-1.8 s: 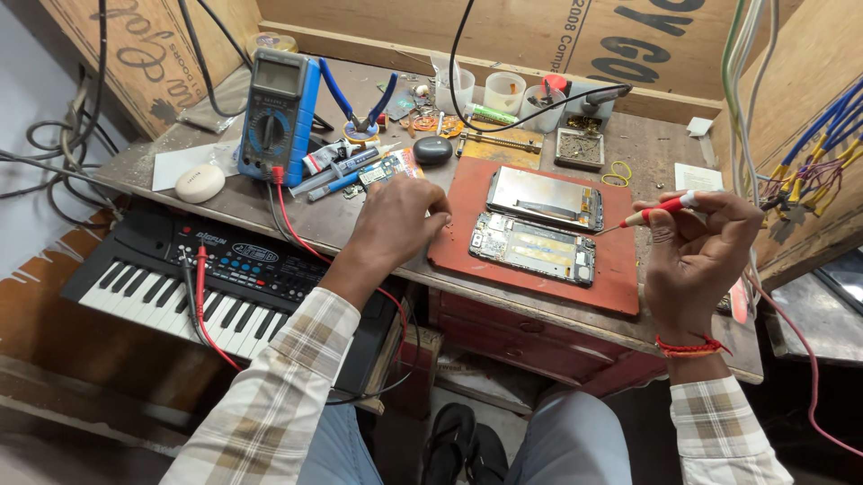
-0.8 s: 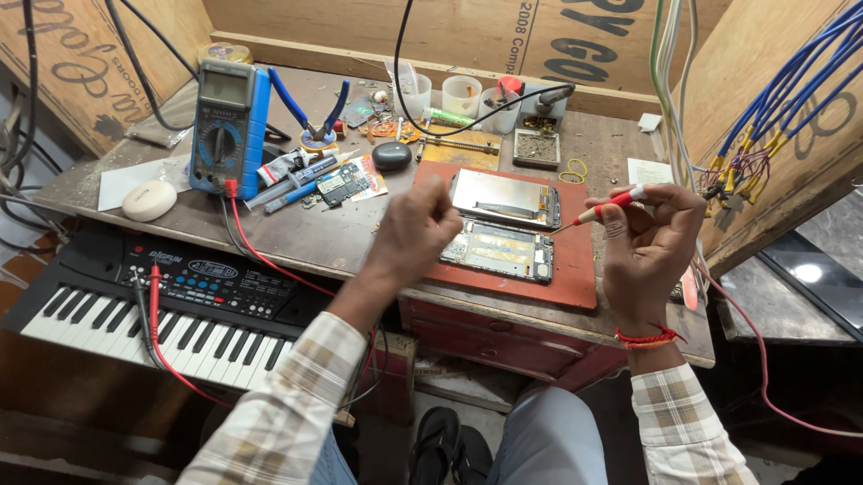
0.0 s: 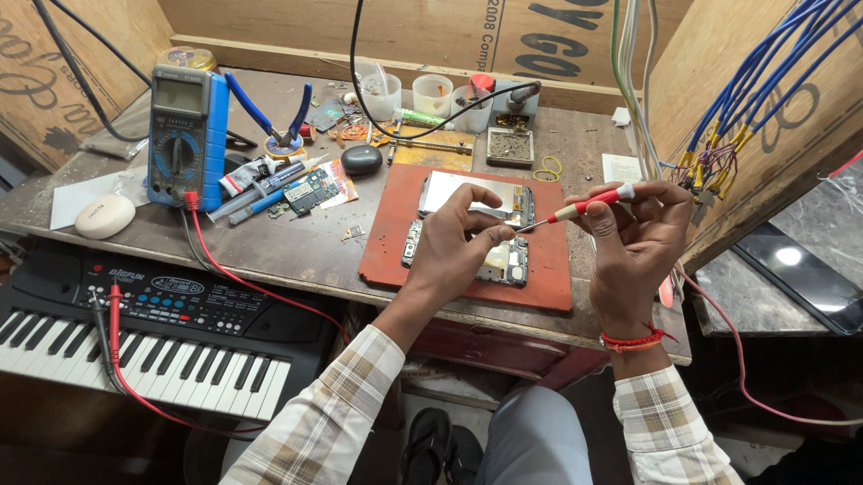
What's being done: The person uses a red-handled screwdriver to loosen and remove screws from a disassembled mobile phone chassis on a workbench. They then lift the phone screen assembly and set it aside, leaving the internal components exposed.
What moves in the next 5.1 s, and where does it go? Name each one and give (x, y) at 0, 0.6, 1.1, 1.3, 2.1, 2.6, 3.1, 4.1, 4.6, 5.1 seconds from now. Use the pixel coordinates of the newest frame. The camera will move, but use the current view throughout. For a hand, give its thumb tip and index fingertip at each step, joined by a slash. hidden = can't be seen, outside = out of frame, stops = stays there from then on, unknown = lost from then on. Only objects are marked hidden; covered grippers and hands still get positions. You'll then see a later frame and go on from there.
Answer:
red-handled precision screwdriver: (580, 209) (577, 208) (575, 209) (572, 210) (563, 218) stops
left hand: (510, 230)/(495, 206) (507, 231)/(495, 208) (506, 238)/(500, 209) (502, 239)/(505, 202) (491, 266)/(526, 222) (495, 275)/(519, 226) (496, 279)/(517, 228) (485, 277)/(506, 233) (494, 277)/(512, 258) (500, 281)/(518, 265)
right hand: (594, 200)/(632, 190) (591, 201)/(630, 192) (584, 204)/(625, 192) (579, 206)/(621, 194) (565, 213)/(604, 195) stops

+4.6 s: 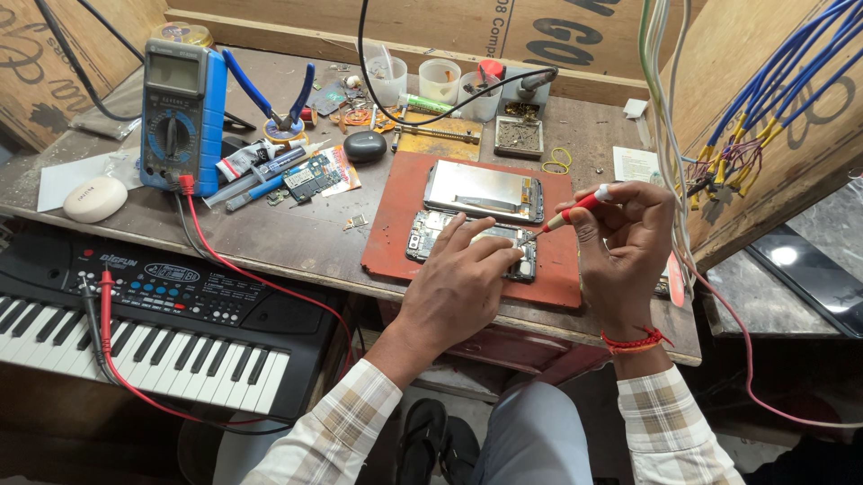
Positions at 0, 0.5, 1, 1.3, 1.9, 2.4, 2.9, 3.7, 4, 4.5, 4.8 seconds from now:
red-handled precision screwdriver: (569, 214) (567, 216) (567, 213) (552, 207) stops
left hand: (497, 270)/(516, 251) (503, 274)/(521, 259) (512, 273)/(525, 258) stops
right hand: (573, 208)/(611, 193) (575, 209)/(611, 194) (571, 212)/(605, 190) (554, 206)/(578, 175) (544, 193)/(574, 168) (545, 200)/(571, 181) (545, 188)/(573, 177) (547, 189)/(567, 177) (552, 192)/(574, 184) (556, 197)/(580, 186) (553, 199)/(577, 192)

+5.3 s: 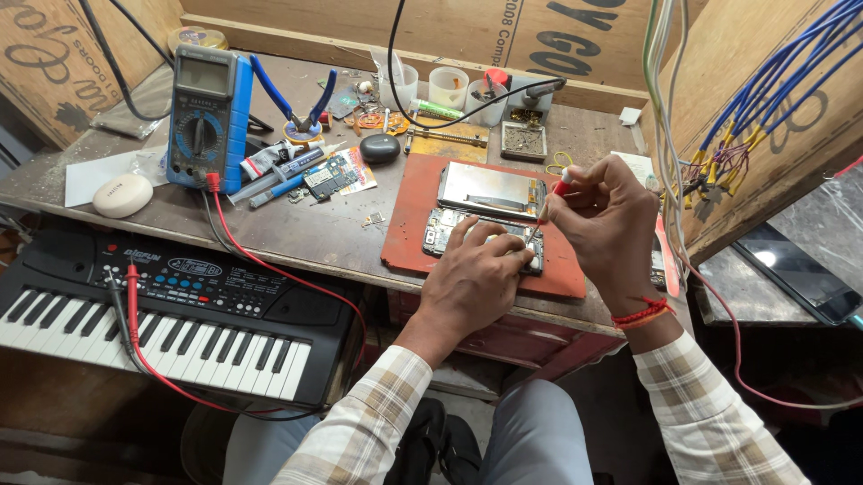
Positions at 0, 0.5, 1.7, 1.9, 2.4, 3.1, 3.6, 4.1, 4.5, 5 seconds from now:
red-handled precision screwdriver: (552, 205) (602, 226) (575, 207) stops
right hand: (551, 193)/(572, 185) (613, 222)/(647, 212) (581, 206)/(613, 190) stops

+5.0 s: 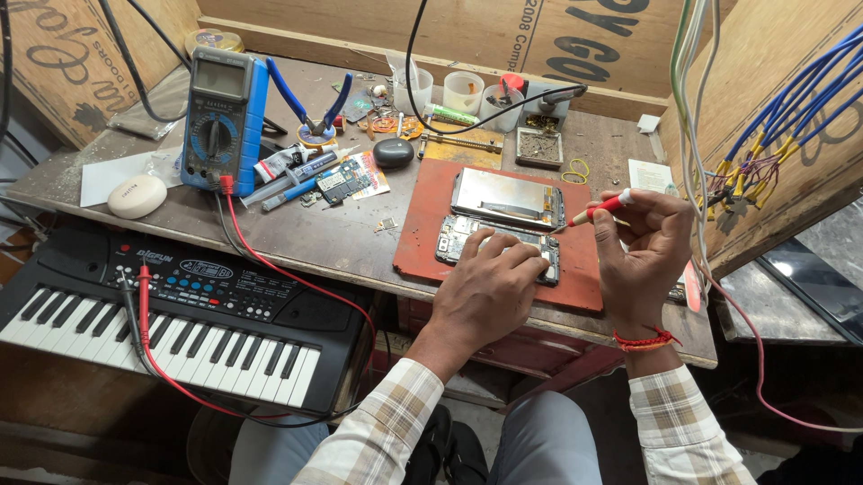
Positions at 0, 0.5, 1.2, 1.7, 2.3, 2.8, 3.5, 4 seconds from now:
left hand: (531, 276)/(541, 261) (530, 277)/(541, 260) (532, 276)/(542, 262) (532, 276)/(542, 261) (537, 233)/(536, 233) (525, 230)/(525, 233) (533, 231)/(525, 229) (532, 235)/(525, 231)
right hand: (596, 212)/(633, 195) (600, 213)/(634, 197) (601, 213)/(636, 197) (608, 211)/(640, 203) stops

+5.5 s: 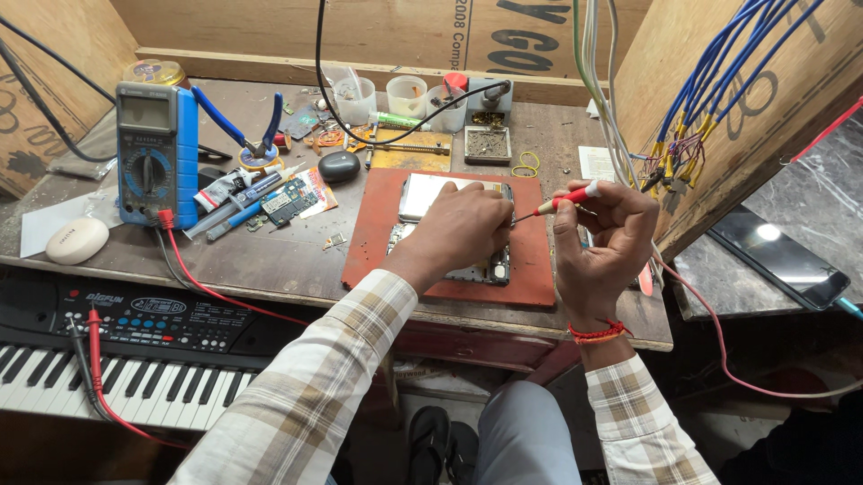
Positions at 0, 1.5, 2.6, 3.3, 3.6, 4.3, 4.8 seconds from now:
red-handled precision screwdriver: hidden hidden (565, 213) (559, 205) (549, 208) (563, 193) (563, 181)
left hand: (502, 235)/(495, 228) (509, 216)/(497, 186) (478, 241)/(485, 216) (484, 245)/(490, 214) (486, 245)/(492, 214) (486, 243)/(493, 213) (507, 259)/(500, 253)
right hand: (565, 202)/(600, 190) (519, 219)/(540, 208) (536, 223)/(546, 204) (537, 224)/(543, 202) (538, 222)/(537, 203) (542, 214)/(543, 191) (557, 155)/(573, 141)

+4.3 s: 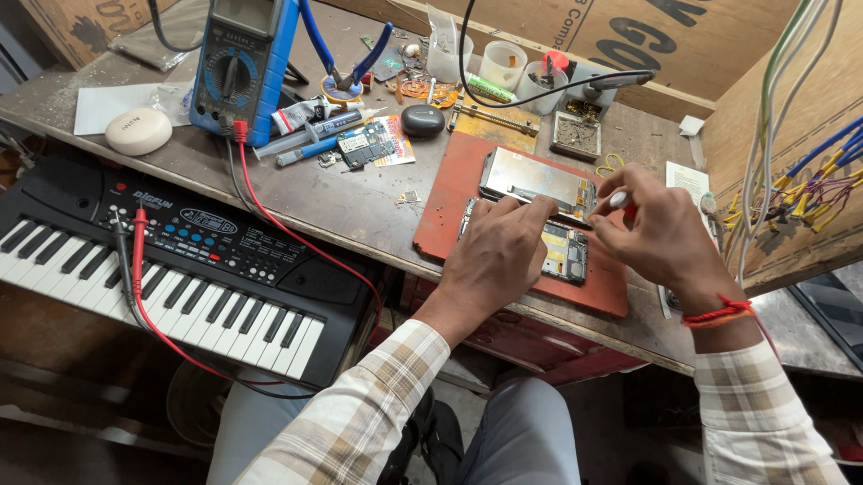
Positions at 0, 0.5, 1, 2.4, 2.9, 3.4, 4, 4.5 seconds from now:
red-handled precision screwdriver: (623, 205) (638, 193) (623, 205) (624, 205) (620, 199) (622, 196) stops
left hand: (535, 237)/(551, 208) (552, 258)/(544, 250) stops
right hand: (595, 221)/(602, 198) (640, 166)/(662, 155) (629, 196)/(657, 178) (628, 202)/(667, 185) (630, 193)/(659, 176) stops

